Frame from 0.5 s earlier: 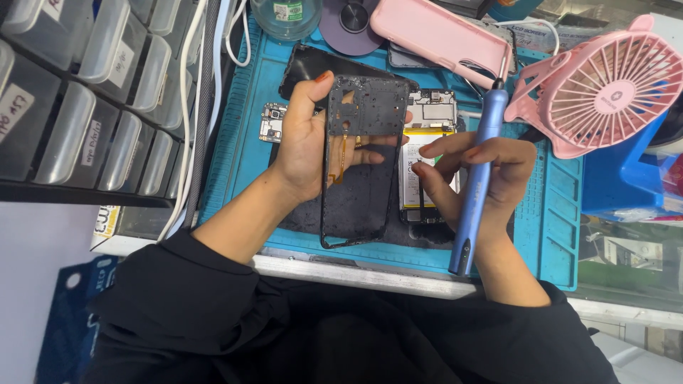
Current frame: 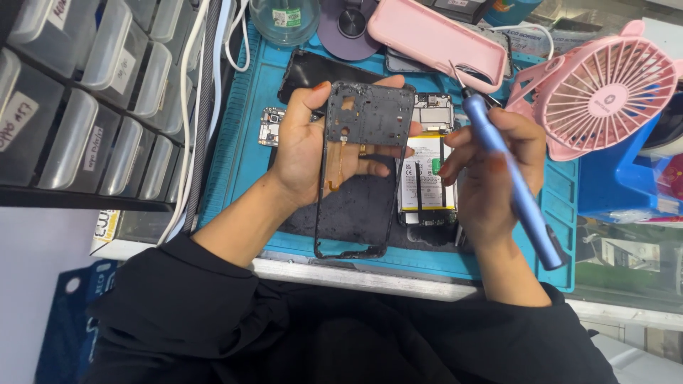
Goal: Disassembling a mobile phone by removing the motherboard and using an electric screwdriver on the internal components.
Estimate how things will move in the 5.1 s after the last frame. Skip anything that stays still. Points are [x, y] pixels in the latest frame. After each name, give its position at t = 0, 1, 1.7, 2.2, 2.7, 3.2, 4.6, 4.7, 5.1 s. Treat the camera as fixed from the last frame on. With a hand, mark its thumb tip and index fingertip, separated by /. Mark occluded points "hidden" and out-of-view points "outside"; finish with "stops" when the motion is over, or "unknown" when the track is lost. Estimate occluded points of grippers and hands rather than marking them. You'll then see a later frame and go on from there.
black phone midframe: [363, 169] [375, 191] [376, 193] [379, 195] [379, 196] [380, 197] [386, 200] stops
left hand: [327, 85]/[402, 83] [363, 108]/[433, 127] [366, 112]/[426, 136] [370, 108]/[420, 149] [372, 109]/[427, 149] [370, 106]/[422, 150] [405, 157]/[432, 163] stops
right hand: [500, 152]/[494, 122] [481, 140]/[469, 136] [473, 141]/[461, 138] [478, 142]/[463, 140] [477, 146]/[464, 144] [474, 145]/[461, 144] [465, 145]/[455, 145] [466, 145]/[456, 143] [458, 147]/[448, 145]

